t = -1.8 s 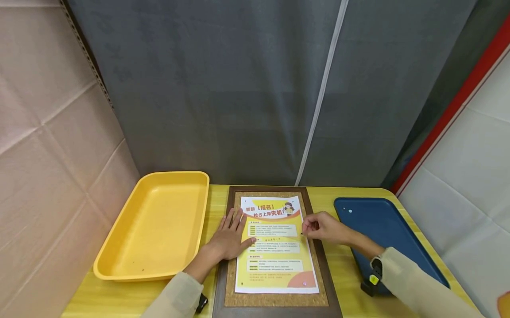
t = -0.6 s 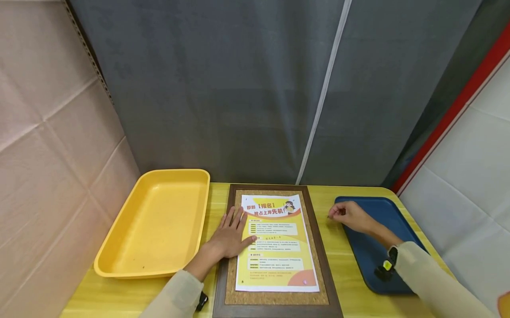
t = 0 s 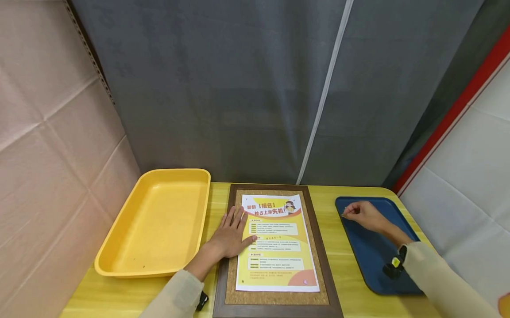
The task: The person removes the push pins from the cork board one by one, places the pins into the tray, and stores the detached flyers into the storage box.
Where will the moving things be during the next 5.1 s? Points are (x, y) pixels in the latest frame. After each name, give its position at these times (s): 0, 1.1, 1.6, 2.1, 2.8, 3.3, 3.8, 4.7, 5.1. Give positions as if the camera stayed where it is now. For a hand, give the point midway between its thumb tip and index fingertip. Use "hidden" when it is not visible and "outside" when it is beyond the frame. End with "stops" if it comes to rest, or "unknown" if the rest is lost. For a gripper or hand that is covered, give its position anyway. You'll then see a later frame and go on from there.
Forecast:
small pale push pin: (342, 216) (352, 214) stops
right hand: (345, 217) (356, 217) (357, 216) (353, 211) (338, 215) (325, 225) (315, 239) (304, 274) (306, 282)

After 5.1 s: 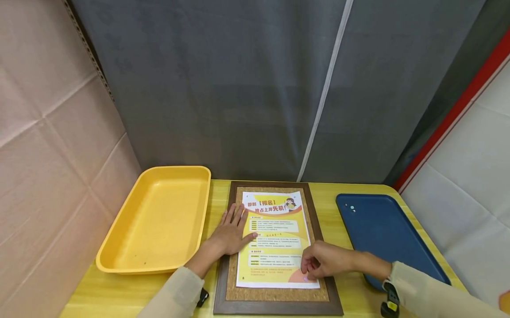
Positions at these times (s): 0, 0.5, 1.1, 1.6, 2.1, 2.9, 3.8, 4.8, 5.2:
light pink push pin: (306, 278) (306, 278) (305, 279) (305, 279) (305, 280) (308, 269) (321, 239) (345, 217) (354, 212)
right hand: (306, 280) (306, 282) (307, 283) (308, 285) (308, 285) (311, 271) (324, 242) (350, 219) (358, 215)

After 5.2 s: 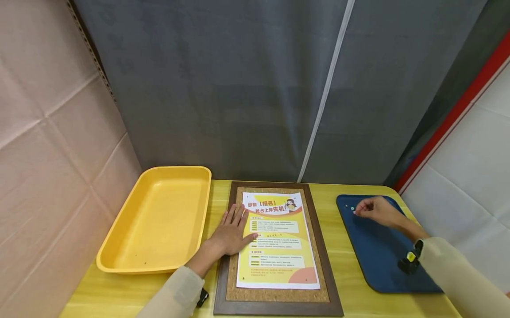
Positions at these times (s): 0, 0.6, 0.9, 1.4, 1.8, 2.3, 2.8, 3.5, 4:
right hand: (359, 216) (363, 215) (362, 216) (363, 215) (363, 214) (350, 208) (331, 209) (311, 217) (305, 223)

